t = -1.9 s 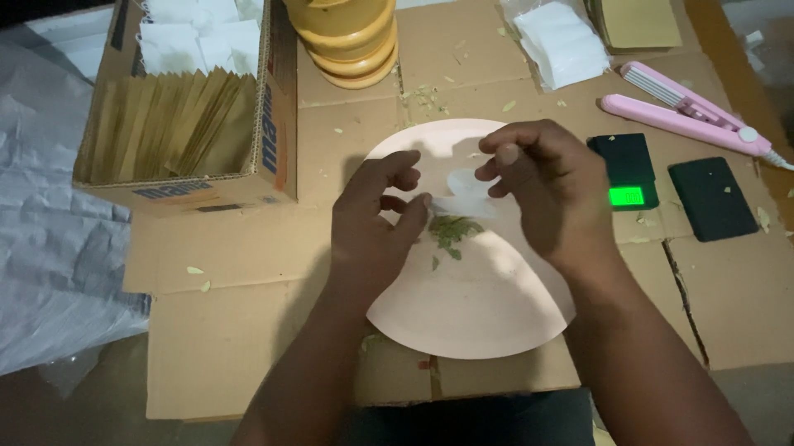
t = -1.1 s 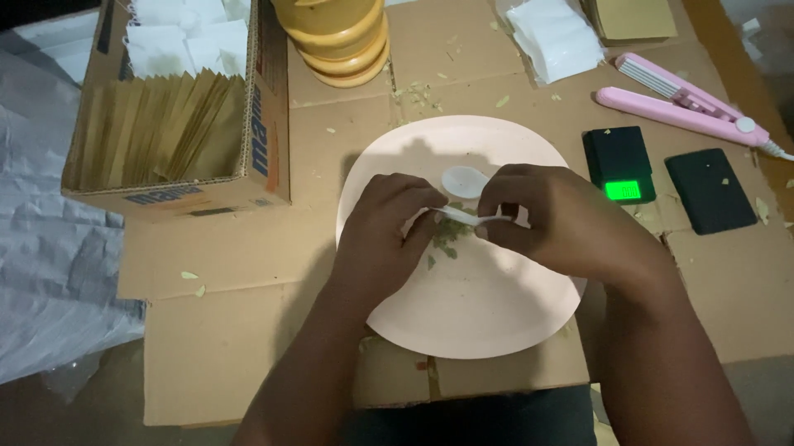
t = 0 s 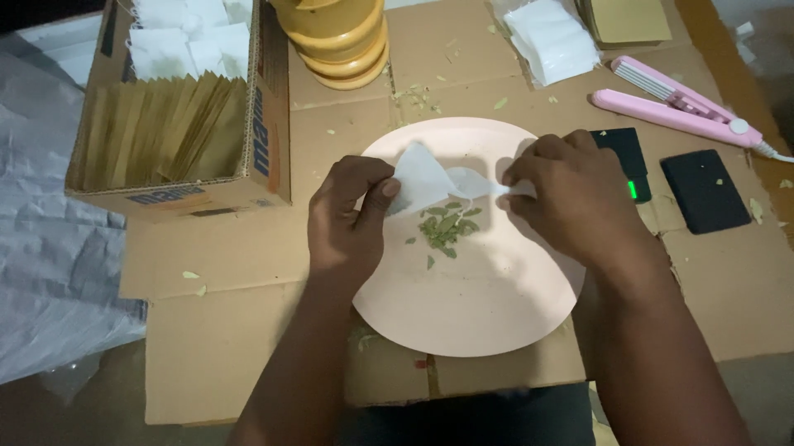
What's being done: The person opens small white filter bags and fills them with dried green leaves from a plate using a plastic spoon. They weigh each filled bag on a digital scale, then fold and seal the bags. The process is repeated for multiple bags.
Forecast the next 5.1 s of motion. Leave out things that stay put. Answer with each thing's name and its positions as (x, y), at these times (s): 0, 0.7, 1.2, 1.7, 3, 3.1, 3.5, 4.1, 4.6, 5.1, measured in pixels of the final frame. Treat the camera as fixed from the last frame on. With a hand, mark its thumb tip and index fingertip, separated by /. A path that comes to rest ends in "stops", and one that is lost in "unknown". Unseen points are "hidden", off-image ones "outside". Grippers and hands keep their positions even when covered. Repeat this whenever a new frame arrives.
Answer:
white filter bag: (418, 180) (416, 181) (415, 181) (420, 185) (442, 176) (439, 168) (441, 165) (436, 165) (431, 163) (419, 173)
white plastic spoon: (494, 187) (502, 160) (499, 166) (501, 166) (492, 172) (491, 165) (492, 167) (489, 172) (487, 163) (472, 173)
left hand: (390, 179)/(392, 185) (387, 180)/(393, 185) (393, 181)/(398, 183) (396, 182)/(402, 187) (414, 196)/(410, 162) (413, 196)/(408, 159) (413, 195)/(405, 156) (409, 193)/(401, 154) (407, 192)/(399, 152) (435, 213)/(403, 142)
right hand: (509, 200)/(512, 180) (524, 167)/(525, 146) (524, 170)/(522, 153) (523, 169)/(520, 151) (500, 176)/(495, 159) (500, 174)/(497, 159) (492, 179)/(491, 161) (491, 179)/(489, 162) (498, 175)/(496, 156) (489, 181)/(483, 163)

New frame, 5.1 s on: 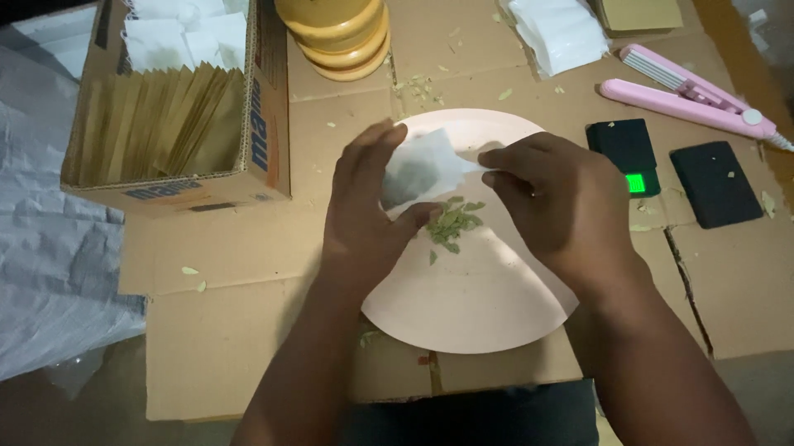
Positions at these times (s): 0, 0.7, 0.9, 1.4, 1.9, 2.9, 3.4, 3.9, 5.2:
white filter bag: (421, 167) (417, 166) (417, 164) (413, 169) (410, 168) (384, 163) (354, 156) (428, 176) (442, 182)
white plastic spoon: (475, 167) (481, 161) (477, 163) (475, 170) (478, 168) (499, 157) (483, 193) stops
left hand: (437, 208)/(404, 135) (408, 198)/(402, 140) (408, 199)/(402, 140) (405, 195)/(396, 140) (410, 199)/(390, 134) (391, 188)/(372, 130) (390, 177)/(355, 120) (453, 205)/(407, 131) (427, 190)/(425, 206)
right hand: (493, 175)/(487, 156) (495, 172)/(488, 156) (490, 173)/(482, 160) (489, 176)/(482, 162) (490, 175)/(484, 160) (515, 165)/(513, 147) (484, 174)/(488, 147) (462, 181)/(461, 173) (473, 178)/(469, 158)

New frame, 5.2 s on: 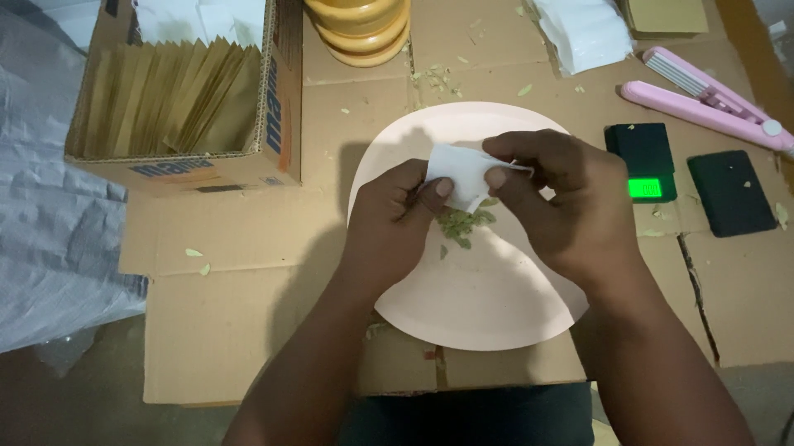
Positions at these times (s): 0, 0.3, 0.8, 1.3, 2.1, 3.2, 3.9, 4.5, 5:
white filter bag: (462, 175) (475, 184) (676, 130) (594, 166) (463, 185) (461, 193) (654, 122) (635, 134) (635, 134)
left hand: (446, 182)/(440, 199) (455, 197)/(461, 182) (450, 190)/(453, 171) (470, 205)/(468, 164) (441, 188)/(438, 177) (452, 191)/(447, 176) (462, 196)/(461, 184) (463, 197)/(461, 186) (454, 191)/(455, 180)
right hand: (495, 172)/(492, 151) (513, 165)/(509, 152) (717, 98)/(704, 92) (627, 137)/(622, 118) (672, 110)/(655, 125) (488, 214)/(481, 169) (680, 125)/(683, 81) (682, 109)/(672, 82) (734, 106)/(743, 87)

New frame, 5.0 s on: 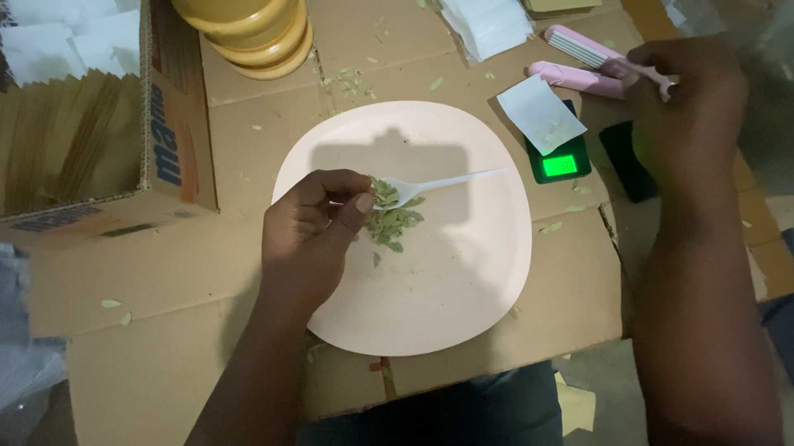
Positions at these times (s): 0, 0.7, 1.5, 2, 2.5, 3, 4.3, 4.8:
white filter bag: (541, 115) (541, 115) (541, 115) (541, 115) (540, 111) (540, 120) (319, 177) (319, 173)
white plastic spoon: (424, 187) (424, 187) (424, 187) (424, 187) (424, 187) (424, 187) (412, 192) (426, 118)
pink heat sealer iron: (608, 71) (563, 77) stops
left hand: (366, 198)/(366, 187) (364, 199)/(362, 187) (364, 198)/(362, 186) (365, 199)/(362, 186) (361, 197)/(361, 186) (351, 191)/(355, 181) (304, 180)/(284, 160) (295, 180)/(293, 162)
right hand: (625, 75)/(629, 56) (611, 72)/(610, 61) (604, 83)/(605, 71) (605, 82)/(602, 72) (569, 77)/(542, 58) (529, 81)/(516, 80) (433, 187)/(427, 181) (448, 129)/(450, 117)

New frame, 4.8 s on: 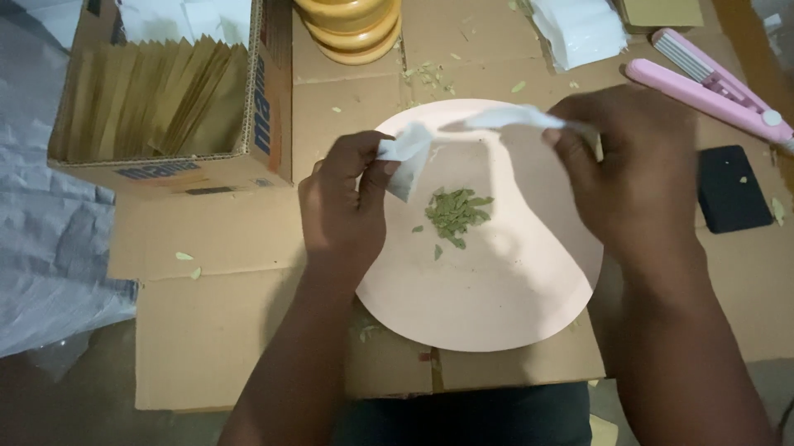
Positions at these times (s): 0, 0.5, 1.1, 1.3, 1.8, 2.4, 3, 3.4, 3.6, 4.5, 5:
white filter bag: (404, 159) (425, 179) (442, 158) (449, 155) (450, 166) (450, 157) (450, 156) (433, 149) (425, 145) (434, 152) (436, 153)
white plastic spoon: (527, 116) (484, 144) (503, 144) (513, 138) (504, 157) (506, 156) (505, 155) (513, 145) (514, 141) (503, 150) (496, 155)
left hand: (384, 162)/(385, 145) (407, 177)/(419, 159) (427, 184)/(406, 121) (422, 185)/(408, 128) (416, 177)/(409, 141) (417, 176)/(413, 146) (414, 175)/(410, 145) (401, 168)/(396, 142) (394, 167)/(385, 142) (398, 165)/(396, 141) (398, 166)/(397, 140)
right hand: (542, 131)/(548, 119) (532, 116)/(520, 128) (520, 141)/(512, 131) (535, 134)/(527, 129) (509, 162)/(507, 143) (508, 161)/(510, 147) (511, 159)/(512, 144) (527, 148)/(528, 135) (528, 145)/(532, 133) (512, 154)/(514, 143) (504, 160)/(507, 148)

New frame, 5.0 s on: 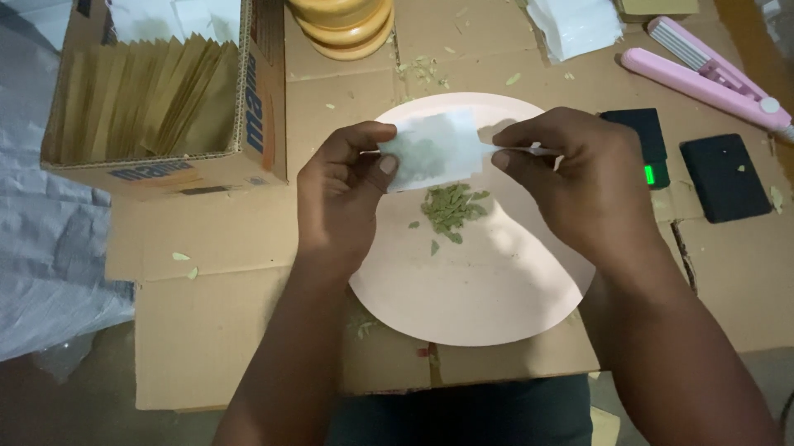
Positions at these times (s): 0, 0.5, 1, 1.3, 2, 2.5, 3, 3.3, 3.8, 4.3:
white filter bag: (431, 149) (429, 145) (425, 146) (422, 144) (418, 149) (386, 128) (377, 127) (445, 156) (448, 165) (453, 171)
white plastic spoon: (490, 149) (497, 143) (497, 141) (498, 140) (491, 147) (502, 133) (462, 198) stops
left hand: (392, 162)/(390, 136) (388, 162)/(385, 136) (387, 160)/(384, 135) (383, 159)/(379, 135) (394, 160)/(375, 136) (354, 153)/(332, 107) (357, 147)/(342, 121) (416, 163)/(416, 140) (420, 166)/(431, 158) (424, 171)/(428, 162)
right hand: (499, 154)/(501, 142) (508, 147)/(509, 134) (510, 145)/(510, 134) (510, 145)/(512, 133) (501, 153)/(502, 140) (521, 138)/(523, 123) (472, 176)/(475, 147) (484, 149)/(475, 137) (482, 158)/(469, 137) (480, 160)/(472, 142)

